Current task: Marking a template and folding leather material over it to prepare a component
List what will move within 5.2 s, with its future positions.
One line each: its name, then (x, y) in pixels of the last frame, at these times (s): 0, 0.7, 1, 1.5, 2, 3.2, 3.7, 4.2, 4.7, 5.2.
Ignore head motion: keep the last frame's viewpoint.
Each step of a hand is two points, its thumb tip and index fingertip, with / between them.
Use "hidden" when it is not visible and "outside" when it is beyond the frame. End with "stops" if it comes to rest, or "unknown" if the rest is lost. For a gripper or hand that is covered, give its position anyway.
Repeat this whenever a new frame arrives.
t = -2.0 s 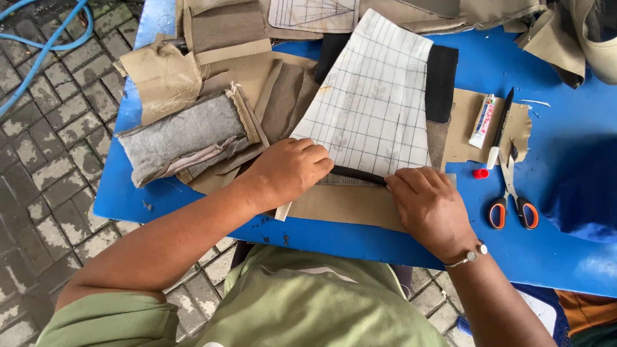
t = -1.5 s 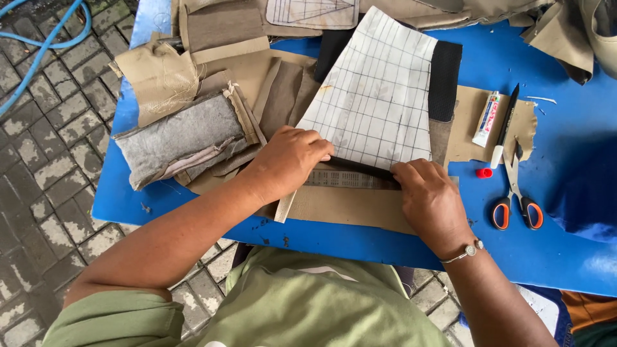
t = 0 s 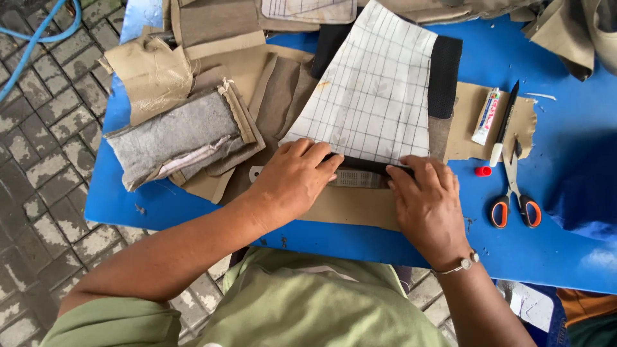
black leather piece with white gridded backing: (371, 94) (372, 94) (372, 94) (373, 95) (376, 96) (373, 87) (372, 85) (366, 79) (376, 80) (379, 79)
left hand: (333, 175)/(336, 158) (332, 180)/(340, 160) (331, 182)/(337, 159) (347, 194)/(346, 161) (326, 167)/(331, 153) (330, 162)/(343, 148) (331, 152)/(340, 144) (339, 149)/(342, 147) (337, 149)/(348, 145) (339, 145)/(347, 144)
right hand: (391, 184)/(390, 167) (398, 174)/(402, 171) (398, 173)/(405, 173) (374, 192)/(363, 164) (394, 188)/(395, 171) (350, 179)/(348, 148) (375, 174)/(373, 145) (394, 146)/(385, 137) (396, 157)/(390, 151) (399, 152)/(391, 148)

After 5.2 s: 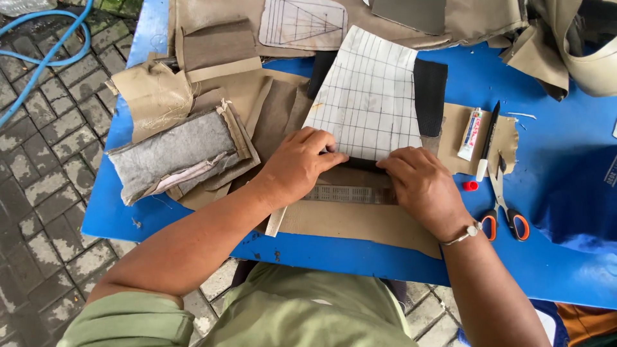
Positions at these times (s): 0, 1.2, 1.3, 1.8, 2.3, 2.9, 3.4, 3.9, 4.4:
left hand: (330, 162)/(339, 161) (342, 191)/(341, 157) (341, 193)/(341, 158) (331, 164)/(335, 154) (333, 165)/(334, 157) (330, 168)/(333, 162) (332, 154)/(332, 149) (333, 145)/(332, 143) (337, 168)/(347, 149)
right hand: (388, 168)/(381, 164) (351, 182)/(346, 165) (351, 191)/(345, 159) (384, 169)/(377, 157) (384, 161)/(384, 154) (385, 167)/(386, 163) (385, 162)/(386, 156) (388, 153)/(389, 150) (364, 166)/(357, 150)

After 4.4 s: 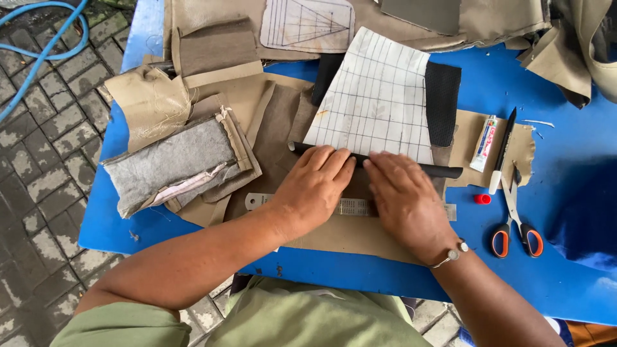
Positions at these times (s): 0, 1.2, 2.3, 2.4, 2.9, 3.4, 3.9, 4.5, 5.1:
left hand: (343, 182)/(354, 162) (340, 144)/(338, 149) (340, 158)/(347, 149) (345, 157)/(350, 152) (346, 150)/(349, 147) (352, 150)/(345, 149) (353, 146)/(348, 144) (354, 158)/(356, 153) (348, 143)/(351, 135)
right hand: (372, 181)/(364, 164) (407, 152)/(403, 151) (419, 170)/(397, 158) (398, 168)/(381, 153) (393, 173)/(388, 149) (393, 162)/(389, 151) (397, 154)/(396, 148) (397, 152)/(395, 147) (379, 160)/(371, 146)

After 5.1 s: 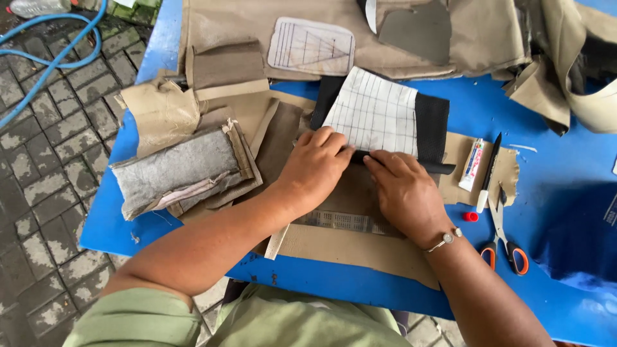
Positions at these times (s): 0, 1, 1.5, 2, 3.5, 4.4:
black leather piece with white gridded backing: (374, 116) (383, 122) (377, 122) (374, 117) (373, 125) (376, 128)
left hand: (345, 157)/(348, 150) (341, 157)/(333, 124) (317, 134)/(331, 89) (344, 164)/(344, 155) (344, 159)/(338, 153) (344, 154)/(337, 150)
right hand: (373, 175)/(366, 161) (345, 189)/(349, 158) (355, 194)/(356, 164) (380, 171)/(382, 156) (384, 164)/(386, 154) (389, 160)/(389, 150)

